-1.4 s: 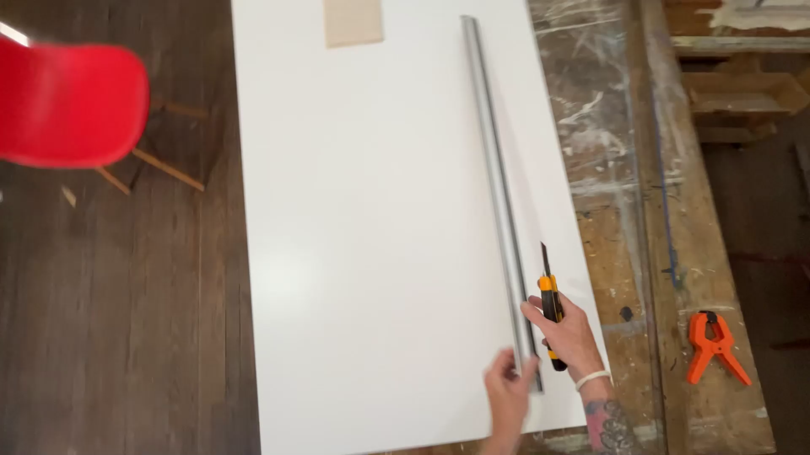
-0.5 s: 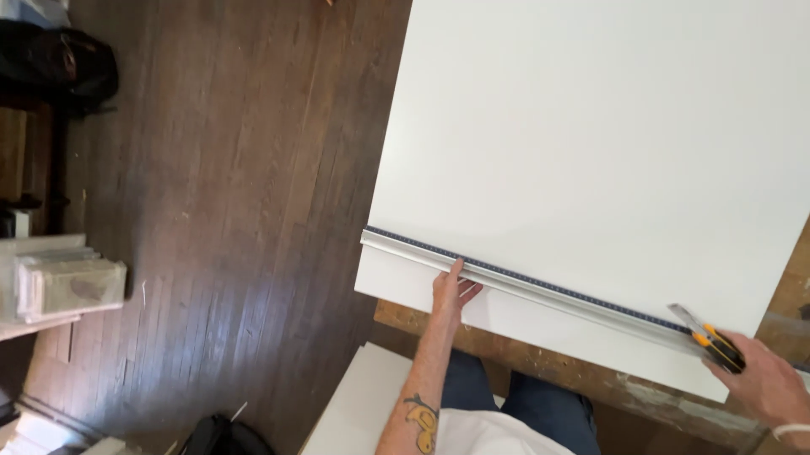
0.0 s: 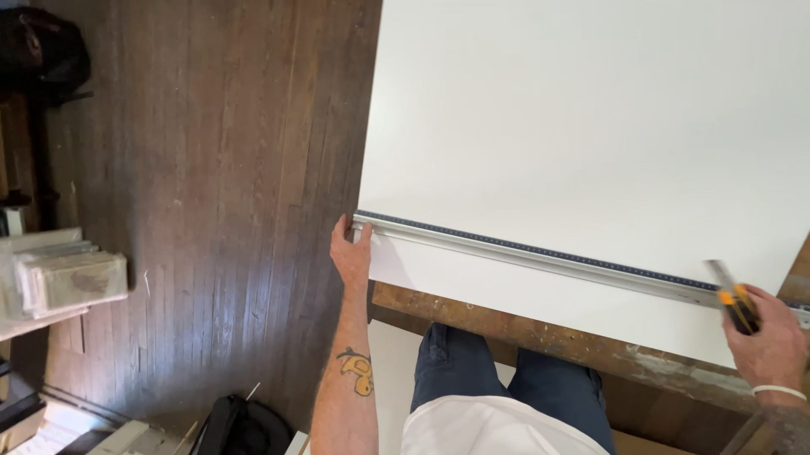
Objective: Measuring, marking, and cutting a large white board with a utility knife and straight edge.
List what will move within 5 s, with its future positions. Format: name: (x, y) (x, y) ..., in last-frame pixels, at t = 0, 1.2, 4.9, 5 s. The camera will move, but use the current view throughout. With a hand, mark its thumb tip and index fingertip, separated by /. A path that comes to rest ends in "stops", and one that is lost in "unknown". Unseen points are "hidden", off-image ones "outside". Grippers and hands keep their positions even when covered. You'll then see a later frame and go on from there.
long metal straight edge ruler: (570, 264) (530, 260) outside outside
yellow and black utility knife: (734, 301) (794, 333) hidden hidden
left hand: (367, 224)/(344, 216) (327, 217)/(312, 217) outside outside
right hand: (721, 312)/(737, 296) (750, 316)/(782, 326) unknown

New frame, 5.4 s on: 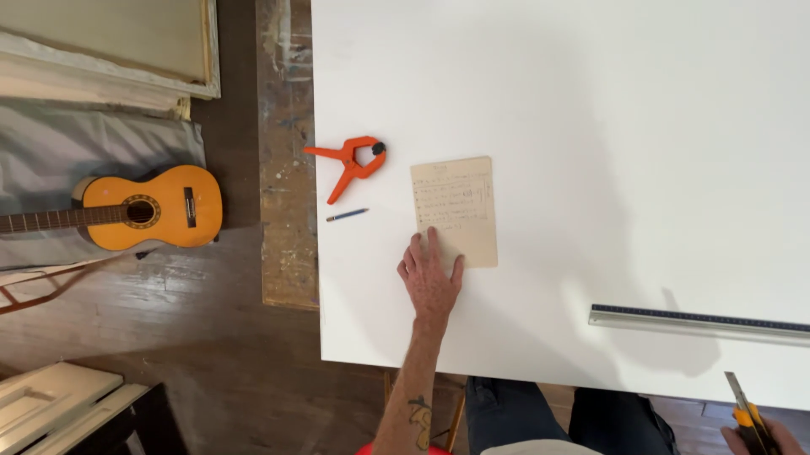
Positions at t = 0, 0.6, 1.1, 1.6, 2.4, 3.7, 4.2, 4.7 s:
yellow and black utility knife: (748, 417) (733, 405) (725, 393) (465, 306) (463, 285) (582, 342) stops
blue pencil: (347, 215) (347, 215) (347, 215) (348, 216) (436, 283) hidden hidden hidden
large white board: (576, 190) (576, 190) (576, 190) (576, 190) (576, 190) (576, 190) (600, 182) (545, 151)
left hand: (461, 254)/(430, 228) (458, 238)/(435, 204) (424, 230)/(412, 207) (342, 230)/(342, 217) (441, 303)/(429, 285) unknown
right hand: (718, 433)/(741, 415) (706, 423)/(730, 404) (693, 402)/(721, 394) (485, 323)/(474, 297) (471, 312)/(452, 293) outside outside outside

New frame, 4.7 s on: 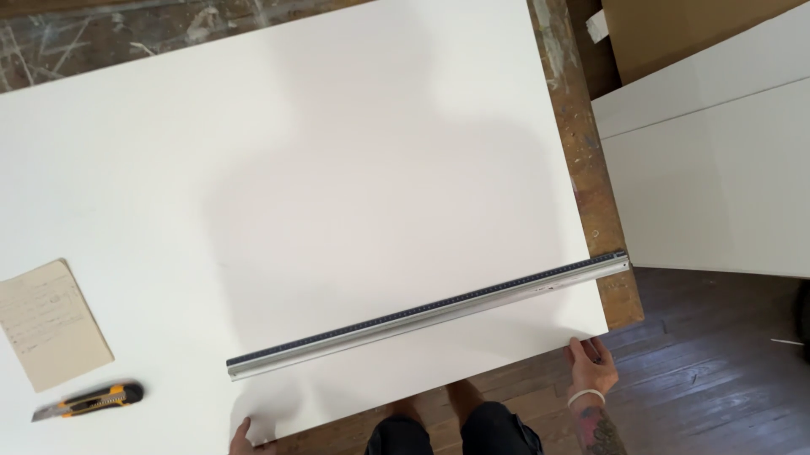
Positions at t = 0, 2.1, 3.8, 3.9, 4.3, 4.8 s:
long metal straight edge ruler: (430, 316) (548, 328) (587, 322) (570, 327) (572, 326) (597, 326)
blue pencil: hidden (664, 295) (666, 298) (666, 299) (666, 300) (664, 314)
large white board: (278, 227) (473, 271) stops
left hand: (248, 415)/(261, 428) (433, 384)/(413, 361) unknown
right hand: (574, 339)/(589, 336) (636, 310)/(640, 297) (636, 315)/(641, 301) (637, 315)/(642, 301) (636, 315)/(642, 303) (638, 325)/(640, 319)

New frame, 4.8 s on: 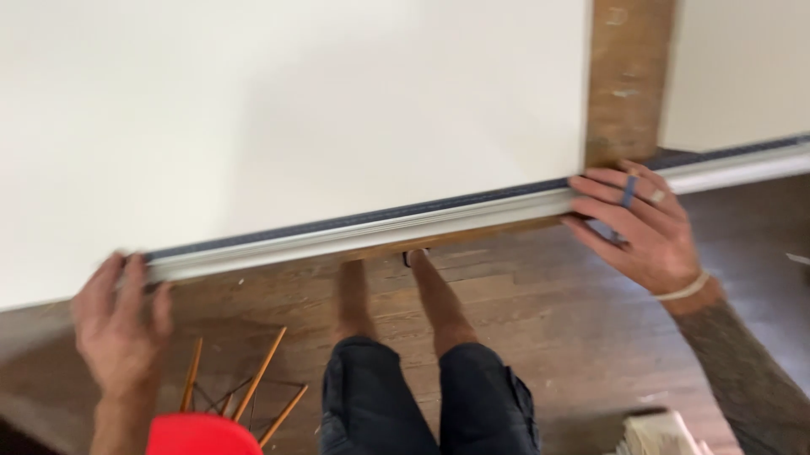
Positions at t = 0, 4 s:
long metal straight edge ruler: (487, 210) (525, 194)
blue pencil: (626, 200) (730, 158)
left hand: (160, 280)/(137, 257) (230, 259)/(211, 239)
right hand: (562, 218)/(569, 205) (659, 184)/(681, 172)

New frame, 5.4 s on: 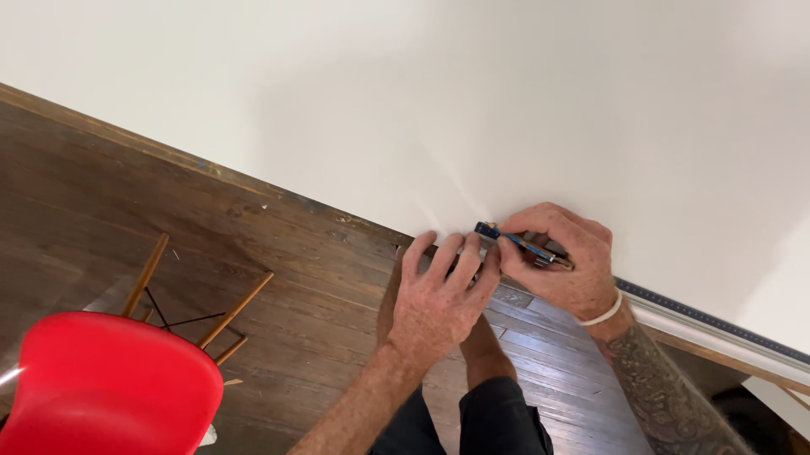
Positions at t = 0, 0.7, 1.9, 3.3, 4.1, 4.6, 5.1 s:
long metal straight edge ruler: (690, 318) (678, 315) (691, 311) (730, 316) outside outside outside
blue pencil: (534, 249) (530, 242) (533, 241) (617, 248) outside outside hidden
left hand: (488, 264)/(496, 254) (482, 255)/(492, 248) (482, 252)/(496, 248) (504, 256)/(511, 246) unknown
right hand: (496, 236)/(503, 229) (491, 224)/(497, 225) (492, 225)/(500, 225) (567, 223)/(552, 217) outside outside outside

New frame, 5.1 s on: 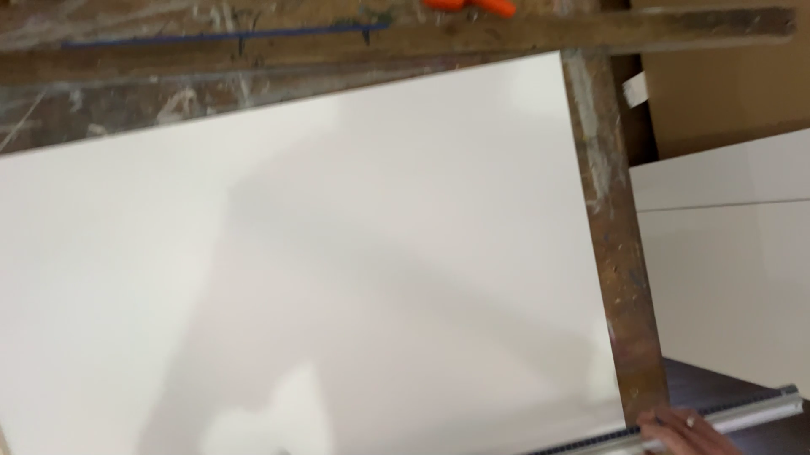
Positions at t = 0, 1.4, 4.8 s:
long metal straight edge ruler: (614, 442) (468, 72) (511, 4)
blue pencil: hidden outside (601, 0)
left hand: (270, 452)/(262, 426) (288, 99)/(257, 65) unknown
right hand: outside/(638, 425) outside (565, 13)/outside

